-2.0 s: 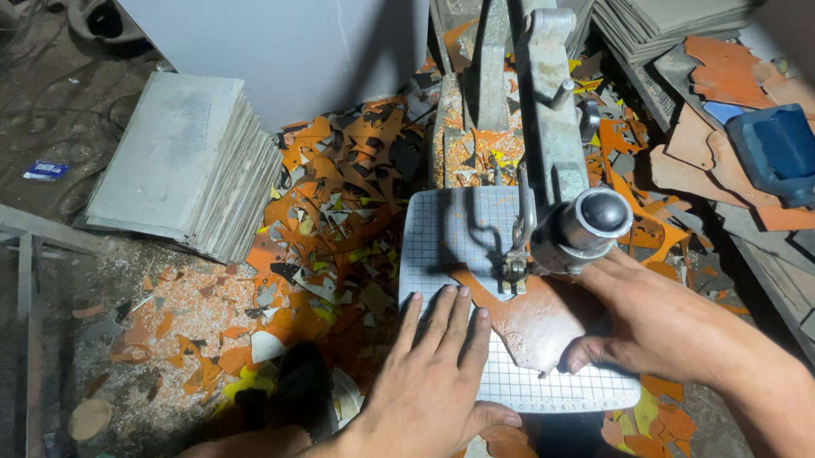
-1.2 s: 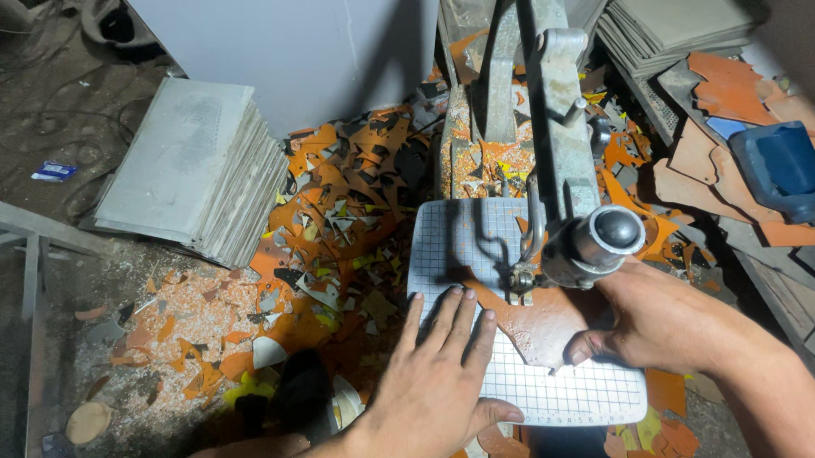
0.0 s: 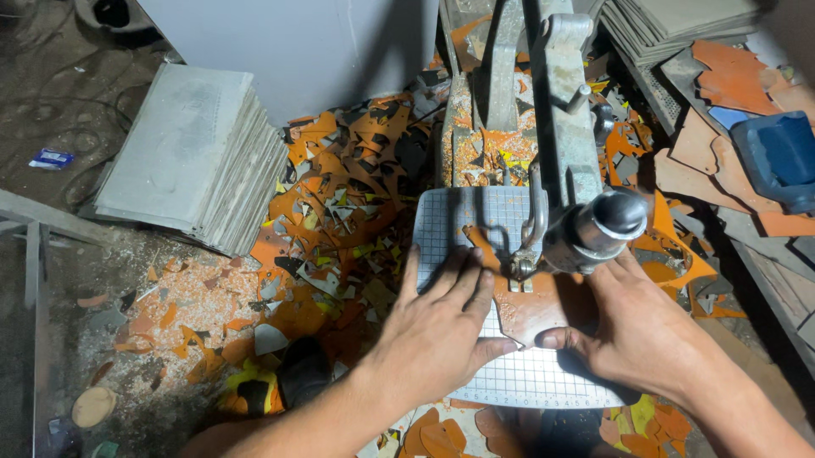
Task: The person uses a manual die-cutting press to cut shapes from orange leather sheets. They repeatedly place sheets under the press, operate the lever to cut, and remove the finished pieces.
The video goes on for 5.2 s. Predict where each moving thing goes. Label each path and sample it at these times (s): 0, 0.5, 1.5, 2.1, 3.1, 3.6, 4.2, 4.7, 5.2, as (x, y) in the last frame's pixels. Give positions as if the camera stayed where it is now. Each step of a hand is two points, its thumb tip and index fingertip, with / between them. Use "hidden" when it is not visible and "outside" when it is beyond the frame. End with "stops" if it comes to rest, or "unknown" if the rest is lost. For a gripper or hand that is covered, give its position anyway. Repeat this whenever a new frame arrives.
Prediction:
orange leather piece: (537, 309) (539, 308) (537, 305) (541, 304) (534, 340) (525, 334) (527, 329) (526, 324) (525, 317)
left hand: (513, 345)/(482, 273) (504, 352)/(490, 276) (480, 317)/(496, 291) (465, 295)/(499, 274) (520, 419)/(487, 350) (487, 428)/(484, 369) (512, 409)/(506, 363) (506, 394)/(505, 351) (507, 392)/(507, 348)
right hand: (549, 338)/(565, 243) (529, 341)/(569, 235) (518, 335)/(580, 245) (578, 353)/(604, 308) (606, 428)/(593, 389) (582, 429)/(565, 378) outside/(578, 368) (612, 422)/(573, 357) (615, 413)/(577, 348)

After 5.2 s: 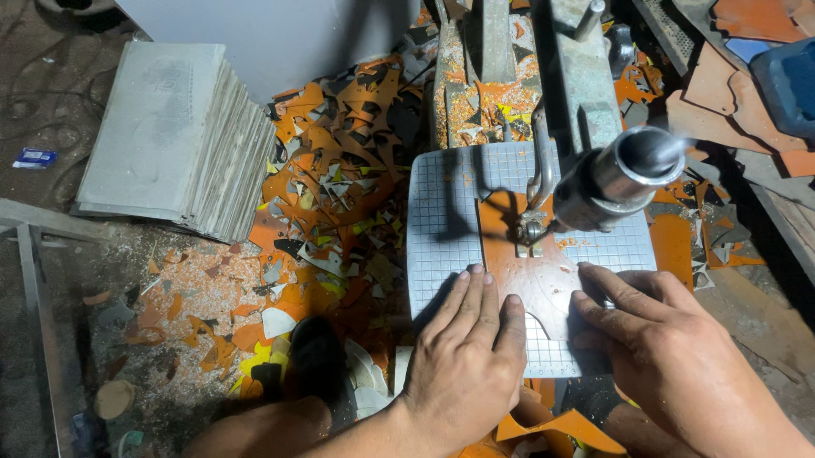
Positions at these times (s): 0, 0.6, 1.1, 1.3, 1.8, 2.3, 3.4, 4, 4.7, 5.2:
orange leather piece: (526, 271) (526, 263) (528, 256) (528, 253) (529, 245) (528, 234) (528, 215) (531, 212) (537, 229) (535, 223)
curved orange leather offcut strip: (558, 425) (549, 409) (533, 397) (526, 394) (504, 379) (488, 362) (458, 321) (454, 294) (457, 341) hidden
left hand: (511, 346)/(509, 303) (498, 324)/(504, 283) (491, 310)/(502, 271) (489, 305)/(499, 266) (486, 283)/(499, 249) (484, 273)/(501, 241) (485, 243)/(498, 216) (487, 233)/(480, 207) (471, 280)/(457, 234) (468, 267)/(466, 218)
right hand: (623, 360)/(582, 299) (590, 341)/(573, 290) (584, 343)/(567, 285) (588, 344)/(566, 281) (566, 327)/(561, 278) (554, 313)/(553, 264) (535, 290)/(540, 254) (524, 274)/(545, 239) (614, 249)/(596, 236) (566, 240)/(548, 210)

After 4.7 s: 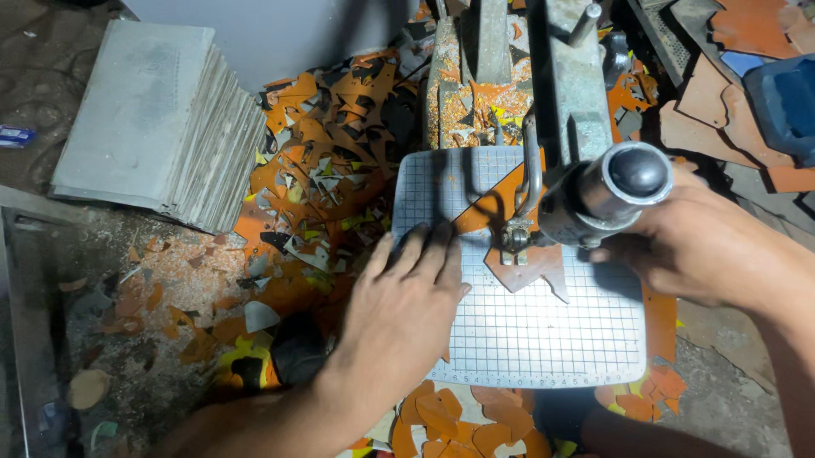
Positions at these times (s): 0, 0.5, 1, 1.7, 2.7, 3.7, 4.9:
orange leather piece: (532, 235) (530, 230) (535, 229) (543, 237) (562, 257) (559, 249) (557, 243)
curved orange leather offcut strip: (446, 350) hidden hidden hidden (475, 151) stops
left hand: (463, 286)/(450, 238) (460, 273)/(460, 223) (453, 241)/(470, 201) (467, 219)/(477, 185) (505, 344)/(492, 280) (485, 324)/(490, 264) (487, 294)/(495, 242)
right hand: (609, 258)/(592, 245) (561, 248)/(544, 217) (558, 256)/(566, 230) (542, 260)/(562, 215) (552, 293)/(570, 248) (544, 277)/(559, 241) (544, 255)/(560, 228)

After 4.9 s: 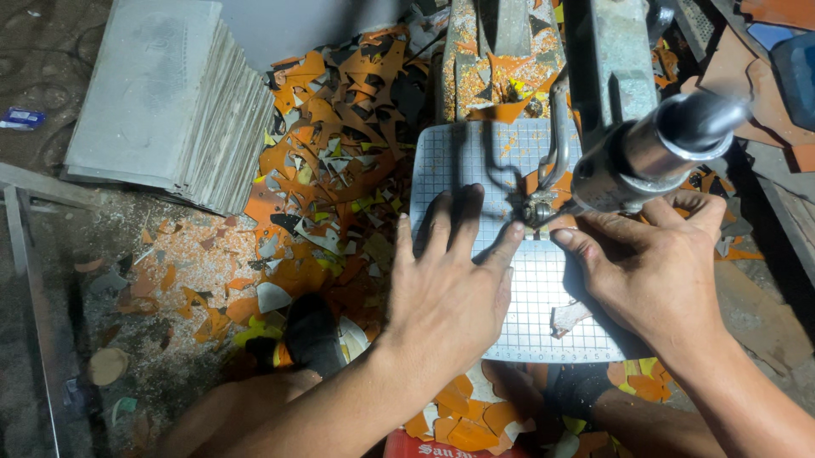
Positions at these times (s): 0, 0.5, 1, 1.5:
orange leather piece: (579, 229) (590, 247) (665, 191) (702, 110)
left hand: (505, 282)/(513, 227) (500, 220)/(508, 177) (498, 205)/(500, 188) (417, 114)/(367, 60)
right hand: (565, 241)/(582, 213) (600, 210)/(595, 191) (696, 173)/(686, 200) (732, 114)/(720, 110)

